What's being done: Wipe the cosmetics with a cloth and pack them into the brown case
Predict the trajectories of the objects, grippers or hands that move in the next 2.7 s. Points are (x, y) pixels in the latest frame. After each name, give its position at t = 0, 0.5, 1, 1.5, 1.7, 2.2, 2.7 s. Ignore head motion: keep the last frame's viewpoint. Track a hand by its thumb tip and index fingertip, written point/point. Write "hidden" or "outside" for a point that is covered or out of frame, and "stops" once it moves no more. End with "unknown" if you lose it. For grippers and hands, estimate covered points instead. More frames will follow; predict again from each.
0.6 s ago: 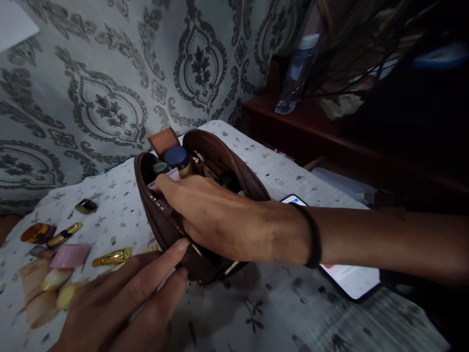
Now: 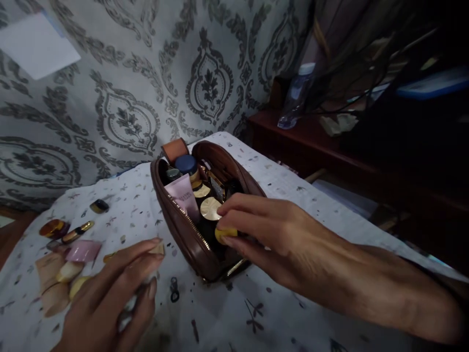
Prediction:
gold lipstick tube: (112, 256) (112, 256) (112, 256) (116, 262) (119, 264) (124, 271) (127, 290)
small white cloth: (130, 311) (109, 349) hidden hidden hidden (103, 327) (101, 336)
left hand: (146, 281)/(159, 260) (126, 333)/(133, 320) (83, 314)/(100, 290) (126, 263)/(136, 246) (123, 261)/(133, 249) (83, 286)/(110, 266) (91, 302)/(108, 276)
right hand: (224, 232)/(224, 245) (223, 333)/(203, 330) outside (142, 297)/(133, 303) (142, 297)/(133, 302) outside/(108, 311) outside/(124, 314)

